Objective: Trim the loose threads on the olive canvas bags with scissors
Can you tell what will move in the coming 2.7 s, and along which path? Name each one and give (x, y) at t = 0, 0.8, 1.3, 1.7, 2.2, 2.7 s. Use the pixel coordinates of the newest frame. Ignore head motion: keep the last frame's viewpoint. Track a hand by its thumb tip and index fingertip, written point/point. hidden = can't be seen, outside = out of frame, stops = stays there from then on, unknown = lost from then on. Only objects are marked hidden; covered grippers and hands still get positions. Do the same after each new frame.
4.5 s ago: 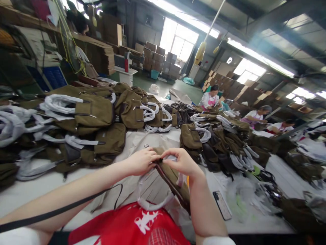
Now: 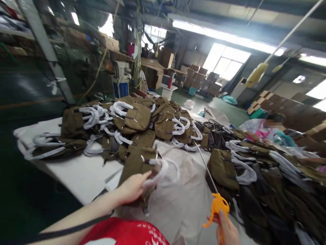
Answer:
orange air blow gun: (218, 206) hidden hidden (198, 236) hidden hidden
olive canvas bag with white-wrapped handles: (138, 170) (150, 192) stops
olive canvas bag with white-wrapped handles: (134, 118) (135, 111) (161, 166) (181, 212) outside (142, 225)
left hand: (143, 186)/(149, 171) (132, 117)/(133, 120) (159, 180)/(156, 181) (155, 177)/(155, 176) (134, 244)/(147, 234) (164, 188)/(157, 201)

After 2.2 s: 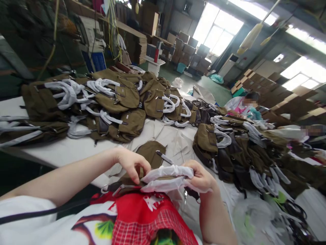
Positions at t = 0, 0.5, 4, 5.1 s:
olive canvas bag with white-wrapped handles: (133, 184) (146, 176) hidden (143, 149)
left hand: (141, 189)/(150, 184) (159, 155)/(154, 166) unknown
right hand: (183, 181)/(190, 183) (167, 170)/(166, 160) unknown

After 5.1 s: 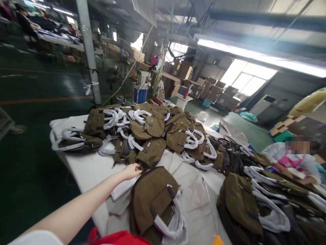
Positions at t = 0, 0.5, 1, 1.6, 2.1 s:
orange air blow gun: hidden hidden (200, 243) outside outside
olive canvas bag with white-wrapped handles: (151, 152) (150, 151) (149, 148) (168, 233) (167, 238)
left hand: (140, 171)/(139, 168) (145, 154)/(141, 157) (155, 162)/(154, 163) (157, 226)/(175, 203) (161, 230)/(161, 225)

